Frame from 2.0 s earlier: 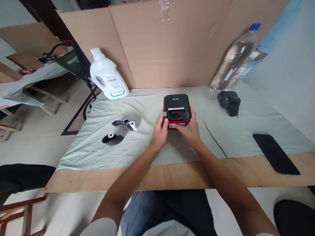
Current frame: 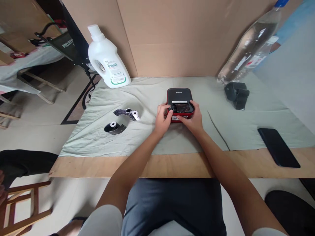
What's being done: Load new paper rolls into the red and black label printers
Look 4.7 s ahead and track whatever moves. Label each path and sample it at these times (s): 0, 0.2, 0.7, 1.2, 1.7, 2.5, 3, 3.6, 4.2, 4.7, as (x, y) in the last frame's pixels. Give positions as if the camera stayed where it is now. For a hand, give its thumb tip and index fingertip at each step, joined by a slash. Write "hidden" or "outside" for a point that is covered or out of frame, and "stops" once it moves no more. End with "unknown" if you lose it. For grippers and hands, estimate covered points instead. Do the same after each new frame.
paper roll with black strip: hidden hidden hidden hidden (179, 107) (191, 98) (131, 90) (120, 97) (123, 102) (123, 102)
paper roll with curled black strip: (115, 128) (115, 128) (115, 128) (115, 128) (115, 128) (115, 128) (115, 128) (115, 128) (114, 128) (114, 136)
right hand: (176, 116)/(189, 101) (176, 116)/(189, 101) (177, 116)/(189, 101) (188, 111)/(190, 99) (193, 86)/(190, 80) (183, 89)/(181, 95) (129, 90)/(132, 92) (127, 103)/(125, 99) (108, 126)/(114, 125) (117, 139)/(112, 130)

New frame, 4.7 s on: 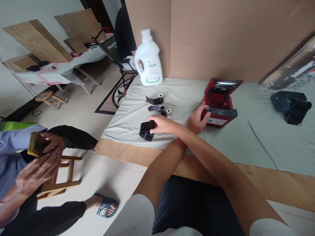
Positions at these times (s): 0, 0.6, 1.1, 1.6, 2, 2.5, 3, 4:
paper roll with curled black strip: (148, 129) (197, 108) (197, 113) (201, 118) (208, 116) (218, 112) (219, 115) hidden
left hand: (209, 113)/(209, 106) (209, 111)/(203, 107) (211, 113)/(203, 107) (218, 116)/(207, 106) (213, 116)/(211, 108) (216, 123)/(220, 121) (219, 125)/(224, 123) (216, 120)/(221, 112)
right hand: (151, 133)/(147, 123) (205, 113)/(199, 99) (210, 117)/(199, 102) (209, 111)/(206, 108) (217, 106)/(213, 104) (219, 103)/(212, 98) (218, 101)/(214, 102) (232, 104)/(229, 94)

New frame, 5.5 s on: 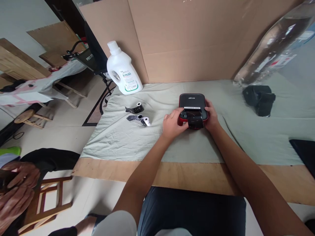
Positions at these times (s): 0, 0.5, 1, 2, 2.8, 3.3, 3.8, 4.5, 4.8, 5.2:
red and black label printer: (193, 109) (192, 110) (192, 111) (192, 111) (133, 94) stops
small black label printer: (258, 99) (258, 99) (258, 99) (258, 99) (258, 99) (258, 99) (258, 96) (189, 111) (186, 115) (188, 117)
paper roll with black strip: (135, 109) (123, 116) (112, 122) (113, 130) stops
left hand: (186, 121)/(184, 110) (145, 105)/(142, 99) (119, 118)/(113, 117) (178, 104)/(180, 105) (126, 90)/(127, 92) (120, 87)/(120, 85) (188, 155)/(192, 143) (188, 159)/(191, 145) stops
right hand: (203, 108)/(203, 99) (203, 107)/(202, 99) (203, 107)/(202, 99) (203, 116)/(201, 110) (134, 100)/(135, 88) (145, 102)/(146, 91) (247, 104)/(278, 91) (183, 118)/(200, 102) (180, 120)/(196, 106) (181, 123)/(203, 109)

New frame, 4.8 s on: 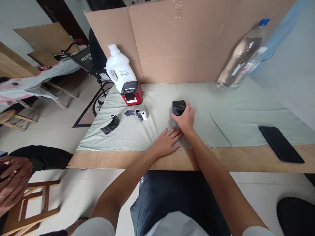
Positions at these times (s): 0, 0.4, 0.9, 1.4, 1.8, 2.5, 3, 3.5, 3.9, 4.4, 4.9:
left hand: (181, 145)/(184, 134) (181, 146)/(184, 135) (172, 108)/(173, 107) (174, 110)/(174, 110) (174, 111)/(173, 111) (173, 111)/(173, 111) (175, 110)/(174, 111) (173, 108)/(174, 109) (173, 108)/(176, 108) (173, 104)/(175, 100) (174, 104)/(176, 101)
right hand: (173, 113)/(187, 101) (175, 116)/(193, 103) (189, 107)/(189, 103) (191, 106)/(190, 104) (190, 106)/(189, 105) (190, 107)/(189, 105) (189, 107)/(189, 105) (189, 108)/(188, 106) stops

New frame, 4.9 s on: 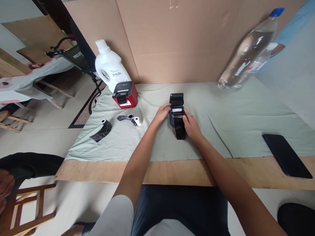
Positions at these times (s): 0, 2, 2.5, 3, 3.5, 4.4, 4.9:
paper roll with black strip: (102, 130) (102, 130) (102, 130) (102, 130) (104, 125) (178, 126) (178, 113)
white-ended paper roll with black strip: (177, 111) (107, 131) (106, 123) (114, 126) stops
left hand: (170, 108)/(172, 104) (110, 133)/(103, 130) (108, 125)/(100, 125) (119, 129)/(111, 129) (109, 117)/(99, 120) (180, 126)/(173, 117) (182, 127)/(175, 117)
right hand: (183, 115)/(182, 109) (184, 115)/(183, 108) (183, 115)/(182, 108) (184, 115)/(182, 108) (184, 115)/(182, 108) (179, 119)/(178, 116) (176, 105)/(178, 105)

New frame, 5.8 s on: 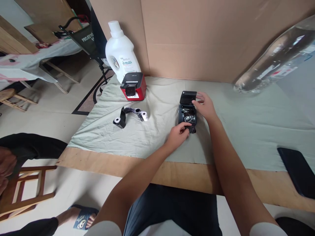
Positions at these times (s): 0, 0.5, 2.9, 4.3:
red and black label printer: (133, 87) (133, 87) (133, 87) (186, 98)
small black label printer: (188, 111) (185, 115) (272, 99) (271, 104)
left hand: (188, 130)/(191, 126) (188, 132)/(192, 131) (254, 112)/(243, 94) (173, 95)/(175, 90)
right hand: (192, 101)/(194, 94) (196, 112)/(191, 106) (269, 92)/(268, 88) (186, 111)/(201, 95)

